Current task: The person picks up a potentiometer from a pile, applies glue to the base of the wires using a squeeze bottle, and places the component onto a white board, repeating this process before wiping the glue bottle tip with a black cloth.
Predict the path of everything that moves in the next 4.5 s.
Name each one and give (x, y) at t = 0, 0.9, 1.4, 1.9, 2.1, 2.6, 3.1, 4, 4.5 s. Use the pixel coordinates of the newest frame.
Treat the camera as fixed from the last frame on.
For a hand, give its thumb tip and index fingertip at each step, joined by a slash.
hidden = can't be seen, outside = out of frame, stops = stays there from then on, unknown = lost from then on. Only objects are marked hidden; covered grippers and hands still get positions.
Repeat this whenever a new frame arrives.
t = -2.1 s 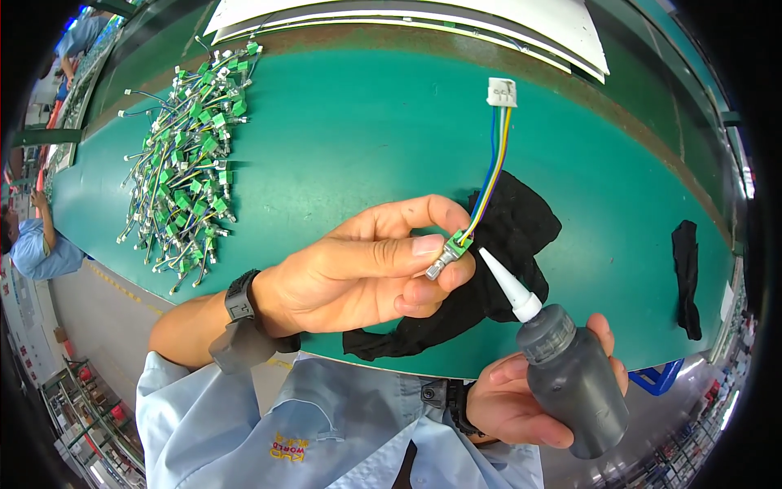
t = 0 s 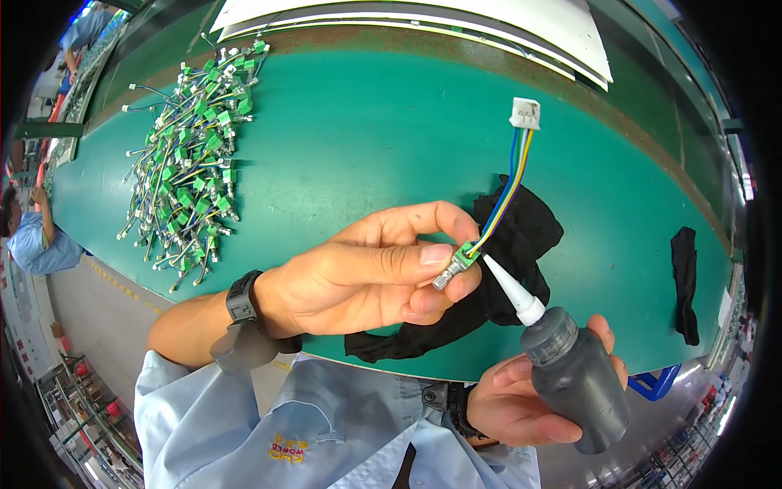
dark glue squeeze bottle with white nozzle: (573, 375) (637, 363) (624, 393) (604, 384) (604, 383) (620, 390) (607, 378) (598, 392) (600, 390)
green potentiometer with wires and white plug: hidden (461, 251) (473, 273) (474, 270) (472, 266) (423, 162) (379, 146) (481, 178) (485, 181)
right hand: (586, 435)/(617, 343) (642, 414)/(650, 332) (619, 446)/(646, 363) (603, 451)/(631, 361) (603, 447)/(630, 362) (624, 438)/(641, 370) (619, 418)/(625, 361) (605, 416)/(630, 385) (606, 424)/(628, 379)

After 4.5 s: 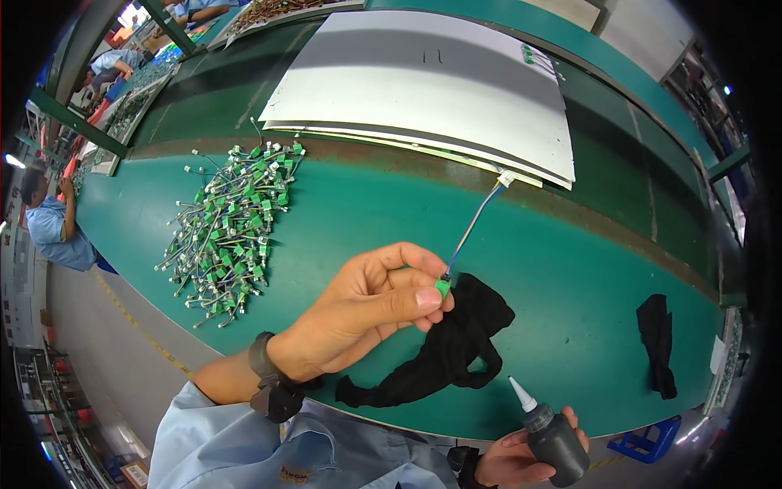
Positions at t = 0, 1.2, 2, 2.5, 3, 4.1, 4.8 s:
dark glue squeeze bottle with white nozzle: (553, 441) (557, 423) (526, 427) (551, 438) (578, 415) (555, 400) (555, 401)
green potentiometer with wires and white plug: (445, 280) (527, 63) stops
large black cloth: (450, 341) (450, 341) (450, 341) (450, 341) (438, 346) (451, 368) (457, 379)
left hand: (430, 299)/(440, 273) (516, 66)/(508, 56) (513, 67)/(508, 56) (523, 48)/(517, 53) (448, 303)/(444, 292) (475, 335)/(474, 333) (479, 363)/(469, 353)
right hand: (559, 469)/(583, 432) (576, 420)/(572, 392) (549, 450)/(546, 419) (572, 432)/(570, 401) (590, 439)/(591, 399) (574, 434)/(572, 378) (577, 428)/(572, 375)

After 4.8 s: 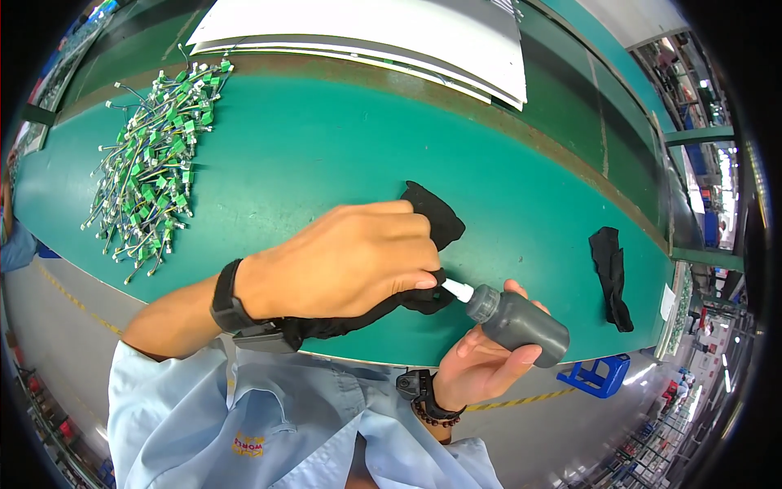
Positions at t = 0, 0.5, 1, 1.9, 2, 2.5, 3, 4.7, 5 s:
dark glue squeeze bottle with white nozzle: (518, 323) (520, 348) (529, 326) (517, 332) (517, 332) (518, 334) (518, 364) (472, 360) (471, 359)
green potentiometer with wires and white plug: hidden hidden hidden hidden hidden (93, 83) (400, 205) (399, 245) (399, 245)
large black cloth: (409, 298) (398, 300) (387, 304) (389, 279) stops
left hand: (432, 279)/(420, 268) (441, 285)/(426, 282) (431, 257)/(419, 248) (153, 113)/(149, 115) (158, 120)/(155, 118) (95, 94)/(101, 86) (395, 223)/(402, 225) (383, 270)/(374, 270) unknown
right hand: (546, 352)/(533, 296) (533, 388)/(549, 326) (551, 360)/(547, 311) (542, 357)/(535, 309) (542, 357)/(536, 310) (541, 359)/(536, 312) (530, 401)/(551, 340) (445, 391)/(531, 370) (446, 393)/(534, 362)

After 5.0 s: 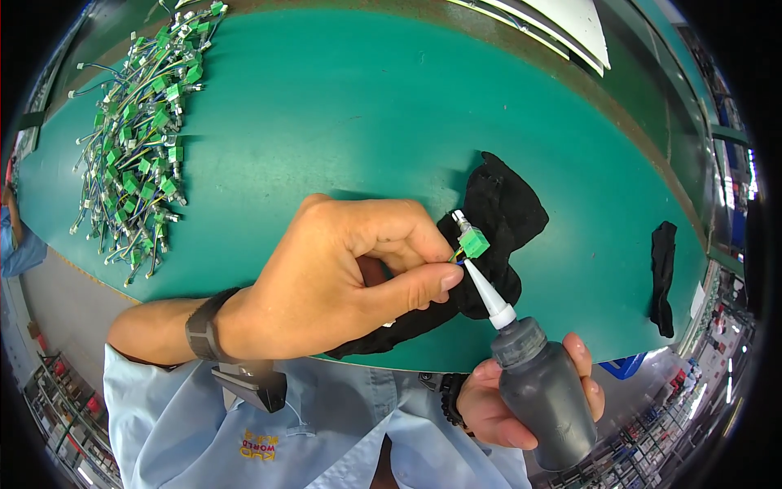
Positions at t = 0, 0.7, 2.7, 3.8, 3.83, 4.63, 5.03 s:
dark glue squeeze bottle with white nozzle: (541, 391) (544, 391) (547, 388) (544, 395) (544, 395) (546, 406) (542, 409)
green potentiometer with wires and white plug: (472, 244) (471, 245) (470, 247) (478, 249) (478, 249) (479, 240) (472, 225)
right hand: (511, 433)/(603, 399) (515, 432)/(599, 399) (523, 428)/(604, 392) (526, 451)/(599, 390) (525, 445)/(600, 389) (536, 463)/(600, 397) (519, 474)/(596, 408)

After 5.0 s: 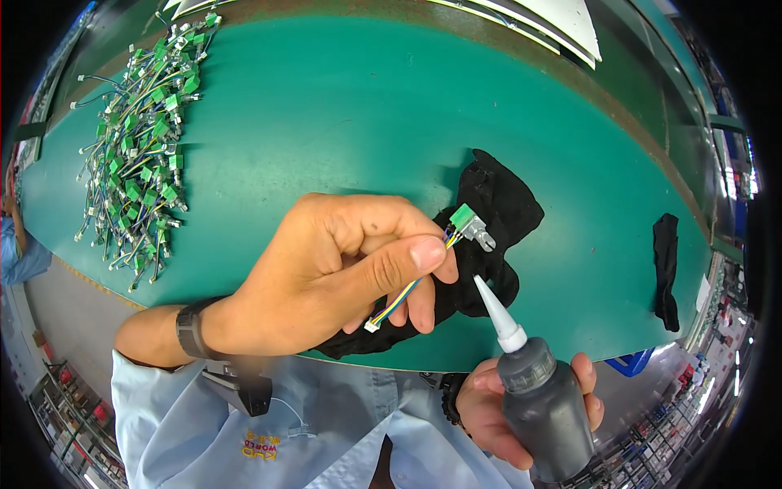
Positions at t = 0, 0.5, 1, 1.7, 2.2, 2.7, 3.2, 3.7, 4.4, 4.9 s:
dark glue squeeze bottle with white nozzle: (544, 406) (539, 393) (539, 392) (539, 390) (542, 389) (543, 390) (544, 389) (545, 388) (572, 394) (570, 392)
green potentiometer with wires and white plug: (463, 221) (469, 239) (470, 239) (469, 239) (468, 238) (467, 238) (468, 238) (468, 240) (472, 247) (472, 248)
left hand: (439, 247)/(439, 275) (441, 264)/(443, 276) (442, 265)/(443, 277) (441, 265)/(442, 277) (441, 264)/(444, 278) (440, 264)/(445, 277) (441, 262)/(447, 279) (441, 260)/(443, 282) (440, 276)/(439, 279) (438, 280)/(433, 280)
right hand: (522, 473)/(599, 404) (521, 458)/(602, 386) (523, 458)/(600, 383) (525, 435)/(602, 379) (522, 425)/(602, 382) (520, 416)/(606, 378) (520, 414)/(603, 384) (517, 410)/(602, 387) (565, 454)/(612, 381) (555, 445)/(605, 382)

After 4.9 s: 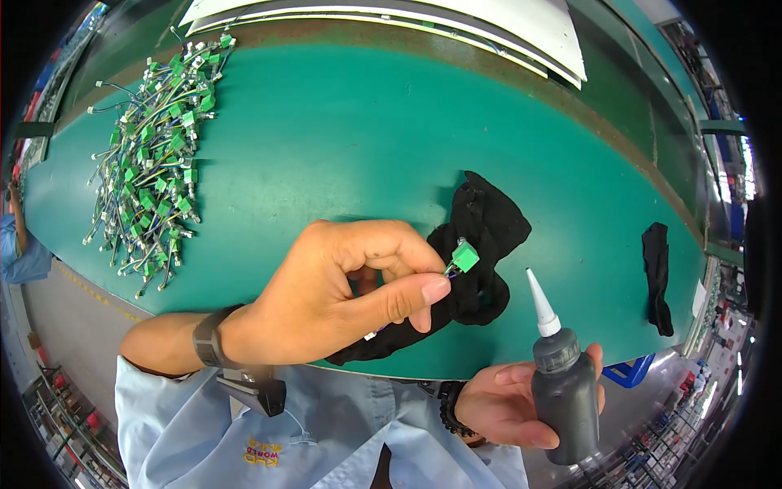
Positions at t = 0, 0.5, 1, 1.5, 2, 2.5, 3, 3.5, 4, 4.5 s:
dark glue squeeze bottle with white nozzle: (563, 392) (561, 390) (561, 390) (562, 390) (562, 389) (564, 383) (558, 382) (552, 386) (564, 385) (591, 377)
green potentiometer with wires and white plug: (463, 258) (461, 257) (458, 250) (456, 237) (453, 231) (369, 128) (361, 135) (355, 127) (359, 129) (553, 2)
left hand: (434, 287)/(429, 288) (432, 286)/(428, 288) (434, 279)/(433, 288) (431, 254)/(439, 292) (423, 252)/(427, 274) (334, 157)/(329, 151) (361, 77)/(371, 62) (366, 149)/(331, 122) (349, 157)/(330, 127) (539, 12)/outside
right hand: (551, 443)/(597, 382) (552, 440)/(599, 382) (552, 438)/(600, 384) (559, 442)/(600, 376) (554, 438)/(599, 384) (567, 428)/(600, 364) (560, 430)/(590, 364) (557, 431)/(584, 360) (570, 416)/(596, 377) (594, 392)/(607, 374)

